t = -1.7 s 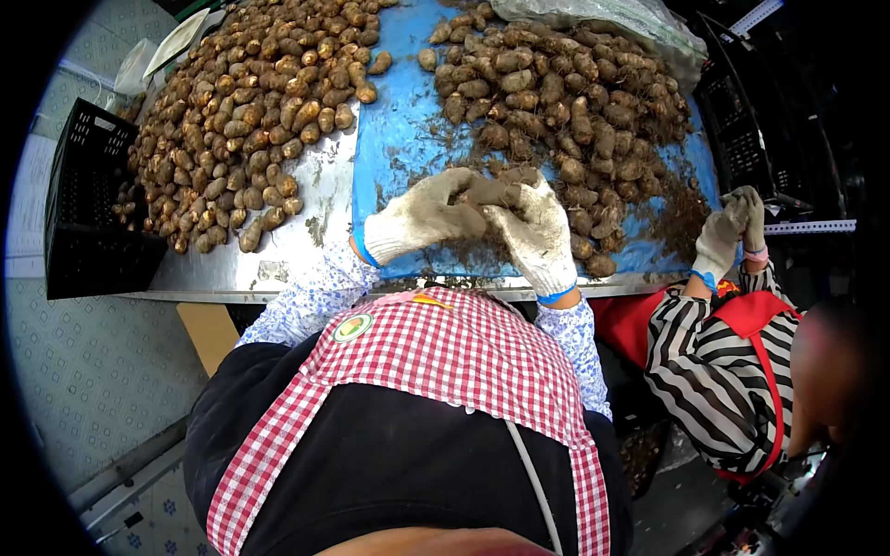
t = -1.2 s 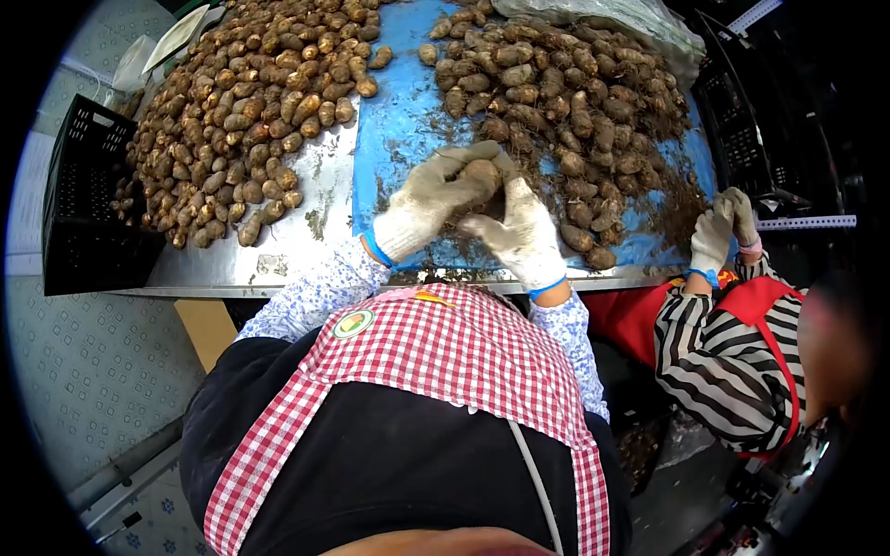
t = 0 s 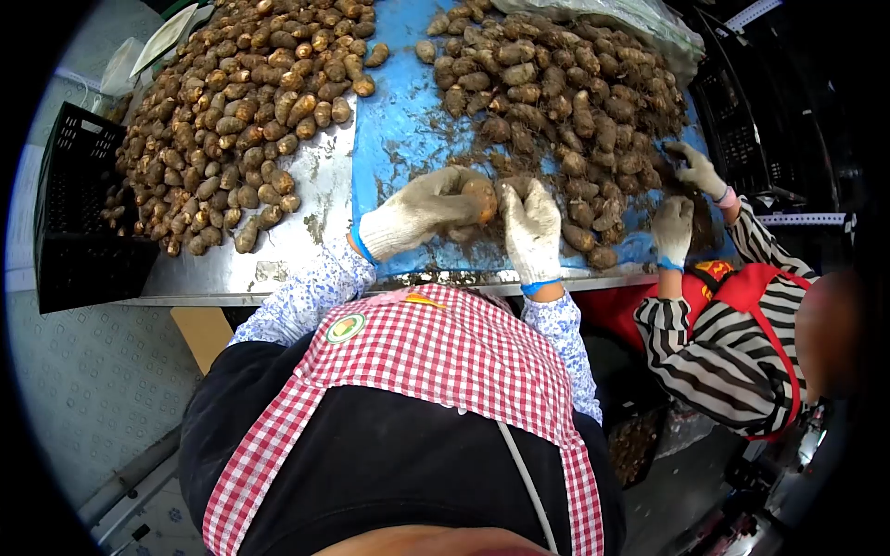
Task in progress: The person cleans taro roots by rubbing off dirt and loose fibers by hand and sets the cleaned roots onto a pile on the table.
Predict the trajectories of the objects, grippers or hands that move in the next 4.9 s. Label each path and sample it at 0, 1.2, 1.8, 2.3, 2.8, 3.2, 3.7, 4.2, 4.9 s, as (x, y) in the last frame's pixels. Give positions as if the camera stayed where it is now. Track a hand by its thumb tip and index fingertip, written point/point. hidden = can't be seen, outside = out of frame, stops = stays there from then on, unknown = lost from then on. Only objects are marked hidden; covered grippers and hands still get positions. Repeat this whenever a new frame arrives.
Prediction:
oblong taro root with a white tip: hidden (470, 141) (482, 145) (479, 146) (467, 158) (473, 151) (504, 175) (493, 171) (496, 169)
left hand: (476, 206)/(489, 186) (450, 166)/(459, 137) (474, 162)/(463, 142) (455, 118)/(465, 131) (445, 140)/(467, 154) (449, 131)/(476, 154) (483, 165)/(483, 149) (465, 144)/(483, 139) (453, 133)/(476, 137)
right hand: (506, 189)/(507, 188) (473, 148)/(477, 139) (504, 139)/(483, 145) (515, 135)/(488, 129) (472, 184)/(476, 190) (506, 180)/(512, 148) (498, 182)/(505, 154) (488, 191)/(505, 155) (489, 187)/(511, 152)

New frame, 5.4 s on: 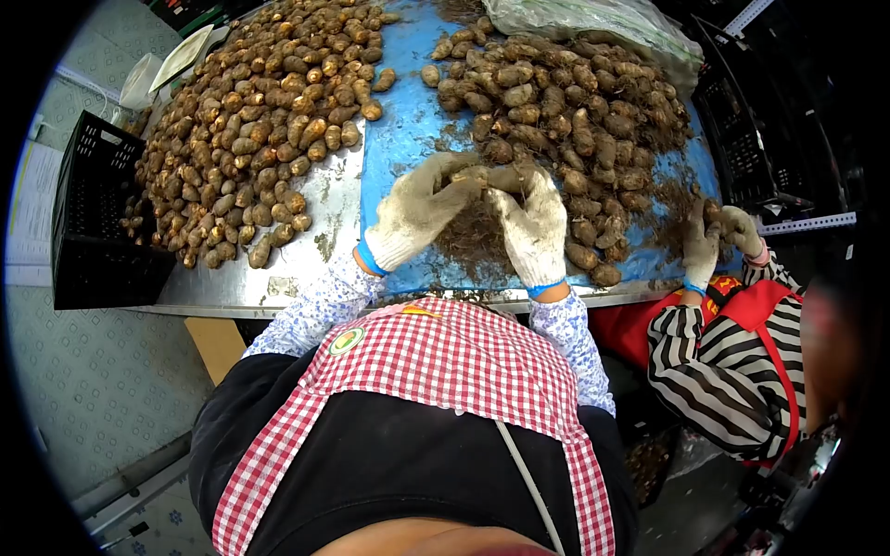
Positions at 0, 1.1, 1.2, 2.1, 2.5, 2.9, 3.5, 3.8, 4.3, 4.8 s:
oblong taro root with a white tip: (484, 182) (467, 211) (481, 207) (482, 205) (451, 191) hidden hidden hidden hidden hidden
slender taro root with a pale tip: hidden hidden hidden hidden hidden hidden (535, 181) (481, 162) hidden hidden
left hand: (473, 180)/(462, 161) (453, 160)/(450, 151) (454, 152)/(458, 134) (463, 197)/(465, 144) (442, 170)/(432, 138) (312, 77)/(305, 51) (483, 123)/(472, 117) (468, 156)/(483, 152) (496, 166)/(501, 146) (490, 175)/(490, 153)
right hand: (498, 188)/(501, 178) (460, 229)/(470, 195) (481, 222)/(488, 191) (486, 216)/(495, 181) (515, 197)/(502, 205) (483, 217)/(485, 208) (531, 187)/(530, 174) (478, 162)/(485, 147) (503, 178)/(505, 169) (492, 179)/(499, 175)

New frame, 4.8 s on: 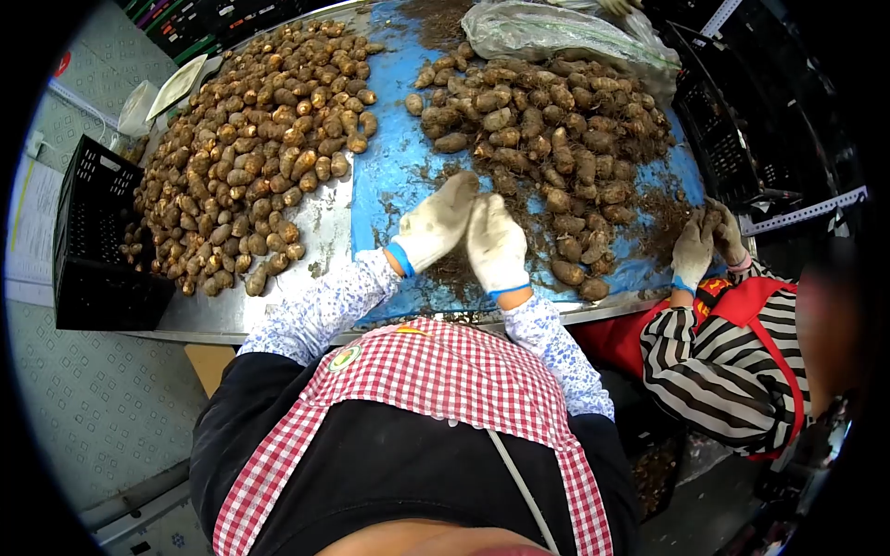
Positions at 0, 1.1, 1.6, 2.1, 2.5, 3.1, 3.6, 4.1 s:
slender taro root with a pale tip: hidden (452, 195) (451, 190) (465, 221) (485, 214) (483, 228) (492, 217) (481, 222)
left hand: (472, 198)/(470, 178) (430, 178)/(457, 189) (427, 180)/(466, 200) (445, 197)/(462, 207) (462, 205)/(476, 200) (465, 212)/(474, 212) stops
right hand: (473, 203)/(481, 198) (480, 215)/(488, 200) (496, 218)/(504, 216) (473, 229)/(476, 198) (498, 224)/(502, 199) (474, 244)/(490, 207) (492, 228)/(504, 199) (480, 240)/(478, 197)

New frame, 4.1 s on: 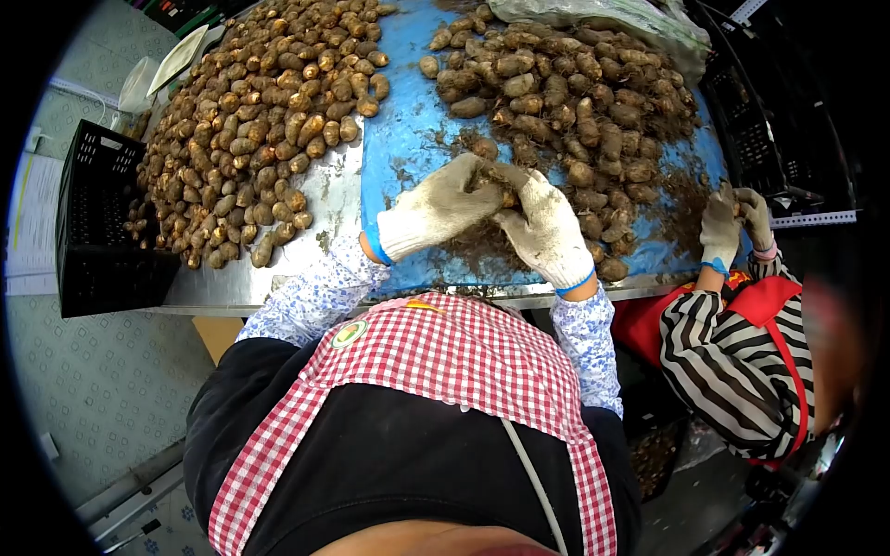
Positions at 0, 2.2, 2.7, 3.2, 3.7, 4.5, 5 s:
plump taro root with an orange tip: hidden (585, 171) (531, 167) (491, 177) (484, 192) (494, 201) (511, 217)
left hand: (492, 184)/(492, 178) (301, 77)/(290, 65) (494, 162)/(492, 138) (486, 159)/(511, 178) (483, 169)/(499, 164) (486, 177)/(495, 160) (511, 224)/(510, 187)
right hand: (500, 213)/(499, 167) (575, 177)/(591, 170) (527, 184)/(541, 141) (507, 191)/(515, 170) (499, 193)/(515, 167) (499, 219)/(493, 204) (515, 224)/(533, 186)

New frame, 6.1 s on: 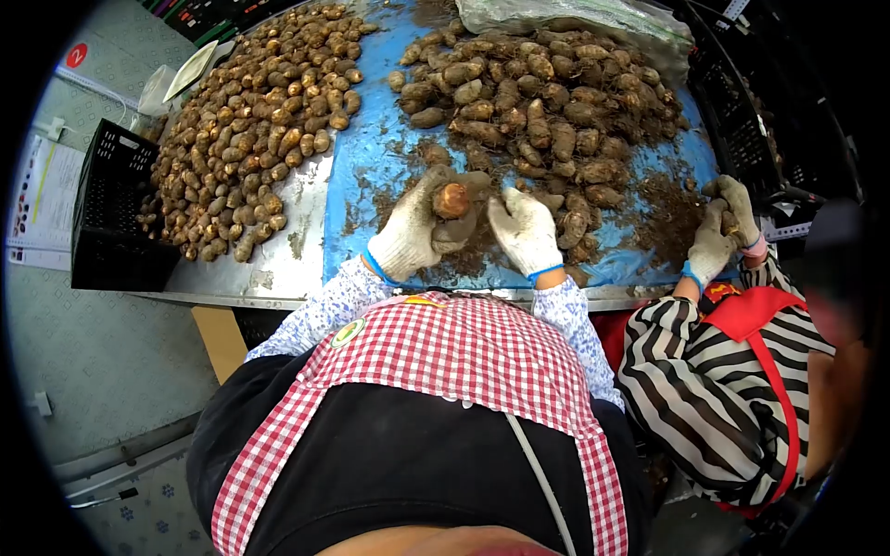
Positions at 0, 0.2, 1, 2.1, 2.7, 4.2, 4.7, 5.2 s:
plump taro root with an orange tip: (453, 199) (449, 187) (465, 194) (427, 197) (398, 227) (397, 198) (387, 205) (385, 205)
left hand: (437, 166)/(481, 183) (430, 162)/(463, 170) (446, 194)/(457, 166) (409, 201)/(425, 180) (399, 248)/(414, 195) (391, 221)/(404, 168) (370, 207)/(392, 172) (367, 212)/(393, 179)
right hand: (493, 202)/(498, 204) (492, 195)/(495, 183) (464, 222)/(469, 227) (427, 223)/(438, 226) (398, 221)/(401, 213) (419, 208)/(421, 213) (416, 205)/(423, 185) (447, 192)/(448, 197)

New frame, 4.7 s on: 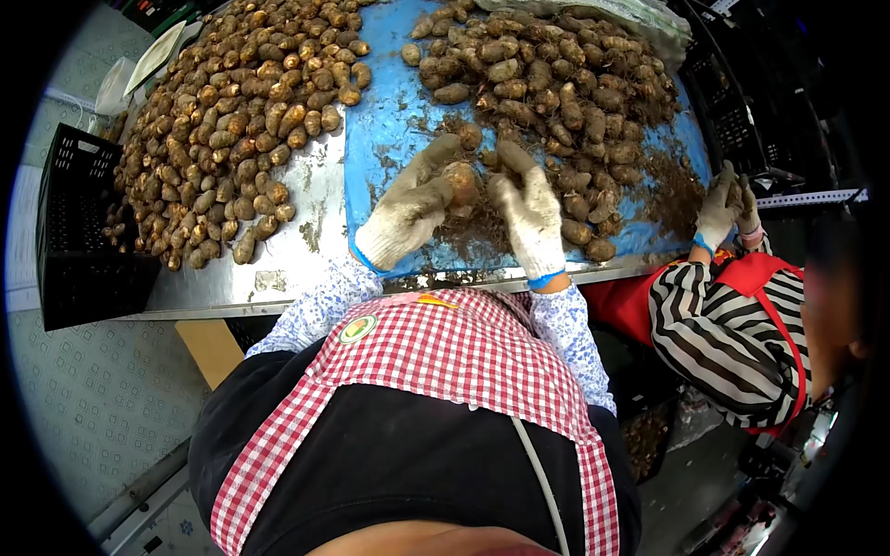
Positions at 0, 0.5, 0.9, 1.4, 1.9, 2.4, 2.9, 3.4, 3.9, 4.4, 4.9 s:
plump taro root with an orange tip: (460, 185) (462, 185) (463, 191) (460, 195) (457, 183) (239, 81) hidden hidden hidden hidden hidden
round hairy reddish taro root: (469, 135) (469, 135) (469, 135) (469, 135) (469, 135) (471, 134) (460, 146) (491, 170) (466, 173) (462, 166) (469, 180)
left hand: (449, 187)/(457, 149) (449, 192)/(463, 157) (444, 183)/(472, 165) (433, 180)/(466, 175) (434, 177)/(457, 169) (255, 94)/(283, 80) (439, 139)/(464, 134) (473, 151)/(479, 140) (447, 130)/(482, 139) (442, 131)/(487, 146) (446, 140)/(483, 153)
right hand: (493, 184)/(496, 163) (510, 171)/(509, 177) (505, 178)/(506, 186) (493, 180)/(498, 185) (464, 199)/(471, 205) (476, 139)/(495, 129) (462, 165)/(470, 124) (497, 160)/(498, 145) (477, 179)/(478, 157) (494, 172)/(495, 152) (497, 179)/(501, 171)

